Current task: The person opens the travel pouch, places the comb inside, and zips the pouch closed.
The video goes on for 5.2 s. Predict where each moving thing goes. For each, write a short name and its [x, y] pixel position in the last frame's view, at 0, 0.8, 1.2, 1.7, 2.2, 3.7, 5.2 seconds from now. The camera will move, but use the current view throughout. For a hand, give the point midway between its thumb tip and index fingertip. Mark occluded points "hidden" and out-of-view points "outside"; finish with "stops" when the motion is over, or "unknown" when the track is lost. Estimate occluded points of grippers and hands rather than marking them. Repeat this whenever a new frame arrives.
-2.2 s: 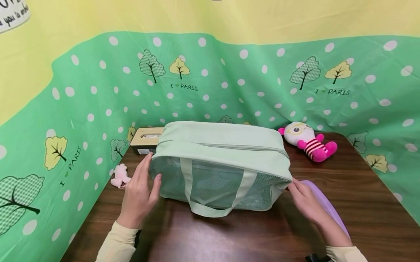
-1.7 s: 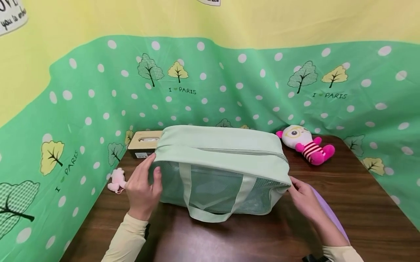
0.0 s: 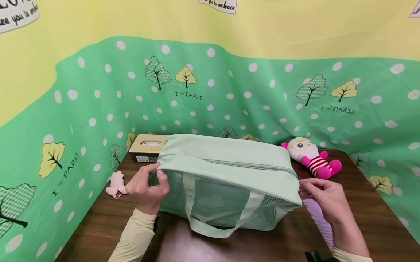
right hand: [309, 184] [312, 181] [317, 178] [318, 175] [319, 174] [318, 175] [309, 170]

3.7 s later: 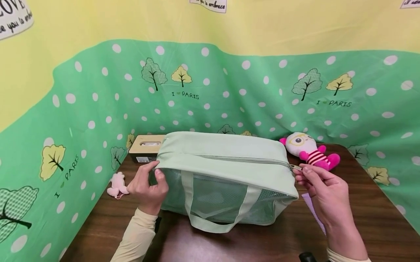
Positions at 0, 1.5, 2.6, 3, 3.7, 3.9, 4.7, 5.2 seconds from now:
right hand: [311, 168] [302, 164] [280, 155] [276, 153] [259, 150] [257, 149] [247, 145] [237, 145]

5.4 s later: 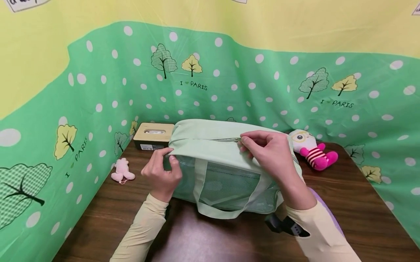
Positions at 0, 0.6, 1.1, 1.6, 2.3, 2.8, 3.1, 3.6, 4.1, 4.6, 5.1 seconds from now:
right hand: [248, 138] [236, 137] [227, 133] [215, 132] [202, 131] [195, 131] [191, 131] [185, 132] [182, 136] [216, 144] [327, 165]

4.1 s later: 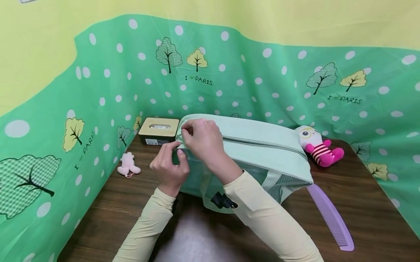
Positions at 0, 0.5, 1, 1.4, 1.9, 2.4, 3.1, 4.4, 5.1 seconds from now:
purple plastic comb: [330, 214] [330, 214] [330, 214] [330, 214] [332, 215] [333, 215] [332, 200] [323, 163] [303, 148]
right hand: [189, 131] [223, 139] [335, 161] [334, 199] [333, 212] [334, 214] [334, 200] [330, 171] [314, 157]

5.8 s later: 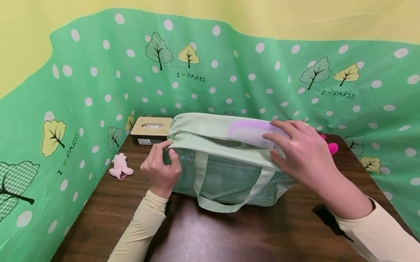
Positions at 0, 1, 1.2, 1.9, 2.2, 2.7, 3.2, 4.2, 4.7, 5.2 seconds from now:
purple plastic comb: [264, 135] [249, 134] [249, 138] [232, 183] stops
right hand: [276, 144] [261, 141] [260, 142] [240, 130] [209, 131] [186, 134] [193, 133] [213, 133] [229, 136] [243, 137]

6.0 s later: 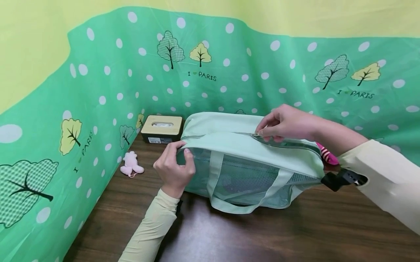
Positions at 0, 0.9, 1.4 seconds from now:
right hand: [265, 134] [280, 137] [294, 138]

